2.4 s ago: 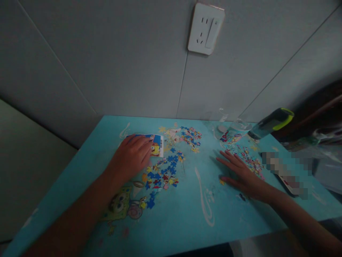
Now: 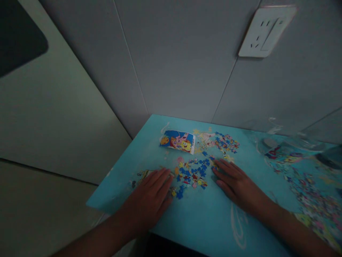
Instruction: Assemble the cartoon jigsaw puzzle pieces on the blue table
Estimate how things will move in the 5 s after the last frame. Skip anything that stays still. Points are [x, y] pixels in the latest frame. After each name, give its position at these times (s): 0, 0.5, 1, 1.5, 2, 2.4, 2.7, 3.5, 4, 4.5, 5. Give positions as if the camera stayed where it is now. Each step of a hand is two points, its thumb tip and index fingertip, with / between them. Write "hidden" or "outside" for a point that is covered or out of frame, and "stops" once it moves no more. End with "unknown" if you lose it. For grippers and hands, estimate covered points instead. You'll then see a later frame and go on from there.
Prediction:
bunch of blue and yellow puzzle pieces: [192, 173] [192, 173] [194, 174] [200, 174] [205, 175] [216, 181] [207, 182] [209, 185] stops
small blue puzzle piece: hidden hidden hidden hidden hidden hidden [231, 173] [231, 174] [238, 171] [237, 171] [233, 174]
left hand: [170, 200]/[174, 180] [169, 207]/[175, 191] [182, 211]/[189, 191] [196, 201]/[202, 175] [206, 209]/[211, 181] [214, 189]/[218, 171] [197, 169]/[200, 162] [202, 180]/[211, 176] [199, 177]/[206, 175] [189, 163]/[190, 154] [191, 163]/[192, 155]
right hand: [219, 183]/[211, 171] [232, 189]/[224, 178] [227, 193]/[217, 180] [214, 168]/[203, 158] [223, 175]/[213, 165] [230, 174]/[224, 166] [235, 175]/[227, 170] [235, 173]/[231, 177] [242, 172]/[237, 169] [243, 172]/[238, 171] [239, 175]/[233, 174]

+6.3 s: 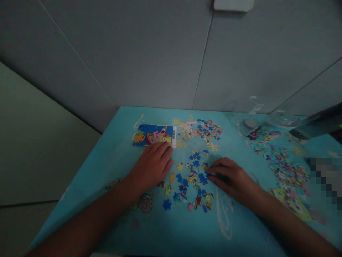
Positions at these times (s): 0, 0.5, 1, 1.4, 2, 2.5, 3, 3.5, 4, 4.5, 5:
cartoon picture card: [155, 136] [155, 136] [155, 136] [155, 136] [155, 136] [155, 136] [155, 136] [157, 137] [163, 137] stops
blue puzzle edge piece: hidden hidden [179, 178] [173, 156] [172, 155] [174, 155] stops
left hand: [172, 160]/[173, 149] [182, 183]/[181, 176] [181, 184]/[176, 176] [174, 159]/[174, 157] [168, 155]/[169, 154] [171, 163]/[176, 160] [170, 162]/[178, 157] [159, 149]/[164, 143] [168, 154]/[170, 146] stops

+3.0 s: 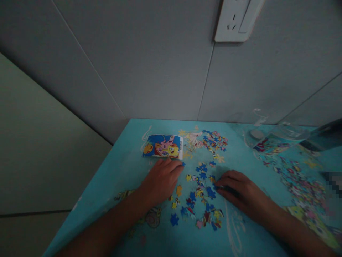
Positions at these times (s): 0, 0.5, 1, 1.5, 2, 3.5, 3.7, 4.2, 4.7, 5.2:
multicolored puzzle piece: [212, 178] [212, 178] [212, 178] [212, 178] [213, 178] [220, 172] stops
left hand: [176, 174]/[184, 168] [166, 161]/[170, 154] [174, 166]/[177, 157] [174, 166]/[176, 158] [176, 165]/[178, 159] [184, 178]/[185, 170] [184, 178]/[186, 169] [183, 178]/[186, 170] [182, 177]/[186, 170] [182, 177]/[187, 166]
right hand: [220, 190]/[215, 187] [221, 191]/[215, 188] [221, 190]/[215, 189] [221, 190]/[215, 188] [222, 190]/[214, 188] [227, 176]/[220, 170] [227, 175]/[220, 171] [232, 171]/[223, 166] [228, 179]/[220, 175] [223, 187]/[215, 181]

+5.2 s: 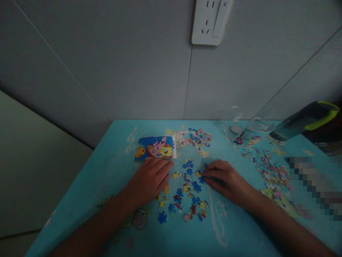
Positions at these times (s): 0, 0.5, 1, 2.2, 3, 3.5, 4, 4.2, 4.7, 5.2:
solid blue puzzle piece: [162, 217] [162, 217] [162, 217] [162, 217] [162, 217] [162, 217] [162, 219] [164, 216] [163, 214] [204, 178]
left hand: [170, 175]/[174, 164] [169, 175]/[174, 166] [169, 174]/[173, 166] [168, 174]/[171, 167] [169, 174]/[171, 169] [169, 174]/[171, 170] [172, 176]/[172, 173] [173, 178]/[171, 176] [162, 166]/[163, 164] [154, 160]/[155, 155]
right hand: [207, 180]/[200, 175] [210, 176]/[203, 170] [208, 179]/[205, 174] [206, 186]/[200, 185] [203, 191]/[198, 190] [188, 239]/[184, 239] [165, 226]/[165, 218] [168, 222]/[167, 216] [174, 218]/[165, 219] [211, 176]/[207, 171]

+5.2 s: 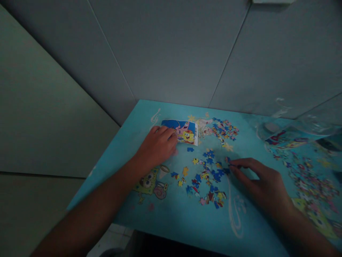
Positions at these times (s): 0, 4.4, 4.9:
right hand: [235, 171]/[231, 165] [224, 177]/[218, 173] [226, 171]/[220, 168]

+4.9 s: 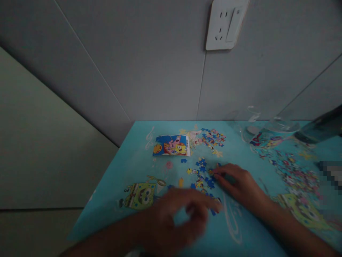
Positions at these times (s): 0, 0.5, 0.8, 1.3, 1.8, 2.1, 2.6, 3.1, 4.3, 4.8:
left hand: [203, 230]/[219, 229] [171, 162]/[170, 167] [171, 167]/[167, 172] [169, 165]/[166, 170] [171, 164]/[167, 169] [171, 161]/[168, 167] [171, 163]/[166, 169] [173, 165]/[168, 171] [174, 170]/[171, 174] [173, 171]/[169, 174]
right hand: [218, 176]/[213, 174] [218, 178]/[213, 175] [217, 178]/[215, 178] [213, 182]/[210, 181] [217, 172]/[214, 171] [217, 174]/[214, 172] [207, 192]/[205, 191] [206, 202]/[205, 202] [223, 189]/[217, 190] [223, 191]/[220, 193]

